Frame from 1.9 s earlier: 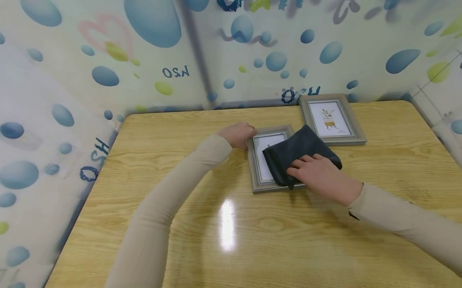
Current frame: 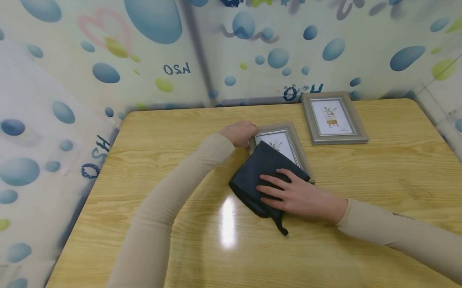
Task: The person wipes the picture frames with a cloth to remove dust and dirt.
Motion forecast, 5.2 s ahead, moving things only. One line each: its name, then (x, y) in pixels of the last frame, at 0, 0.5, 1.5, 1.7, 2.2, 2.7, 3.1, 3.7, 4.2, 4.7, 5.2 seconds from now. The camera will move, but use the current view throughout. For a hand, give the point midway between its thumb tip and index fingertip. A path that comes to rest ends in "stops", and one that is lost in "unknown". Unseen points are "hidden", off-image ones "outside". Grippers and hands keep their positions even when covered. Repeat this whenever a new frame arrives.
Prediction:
dark folded cloth: (266, 178) (289, 174) (292, 175) (304, 173) (273, 178) (299, 173) (296, 173) (275, 178) (310, 173) (283, 176) (263, 178)
left hand: (247, 142) (245, 140) (243, 139) (244, 140) (244, 139) (244, 139) (245, 140) (243, 136) stops
right hand: (269, 201) (296, 191) (303, 191) (315, 190) (278, 195) (310, 188) (306, 188) (285, 193) (323, 190) (291, 192) (268, 196)

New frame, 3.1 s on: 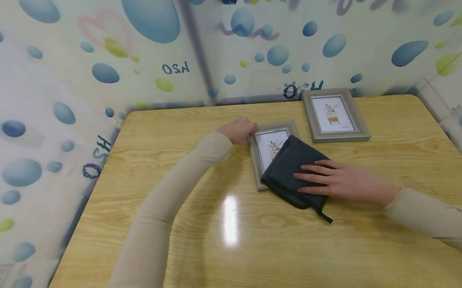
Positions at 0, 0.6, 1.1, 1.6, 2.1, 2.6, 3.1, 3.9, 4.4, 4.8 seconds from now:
dark folded cloth: (296, 172) (276, 177) (310, 172) (283, 174) (263, 177) (258, 173) (254, 152) (255, 136) (259, 132) (252, 136)
left hand: (245, 139) (242, 135) (241, 134) (242, 132) (242, 135) (251, 132) (250, 132) (250, 127) (247, 143) (266, 191)
right hand: (306, 187) (285, 192) (323, 189) (291, 191) (268, 195) (258, 187) (252, 171) (246, 151) stops

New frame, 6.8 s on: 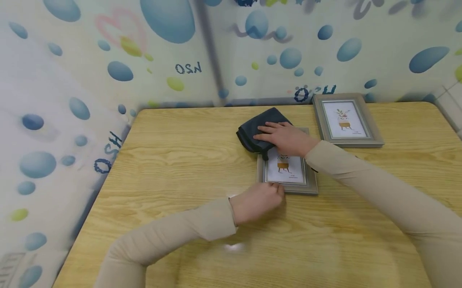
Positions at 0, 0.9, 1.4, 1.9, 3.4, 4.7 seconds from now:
dark folded cloth: (261, 129) (269, 127) (258, 147) (252, 154) (270, 129) (331, 141)
gray picture frame with plant print: (286, 161) (289, 166) (289, 168) (290, 167) (290, 166) (277, 148)
left hand: (273, 191) (266, 192) (266, 194) (266, 195) (265, 204) (252, 167)
right hand: (261, 143) (267, 135) (255, 160) (252, 162) (269, 141) (338, 130)

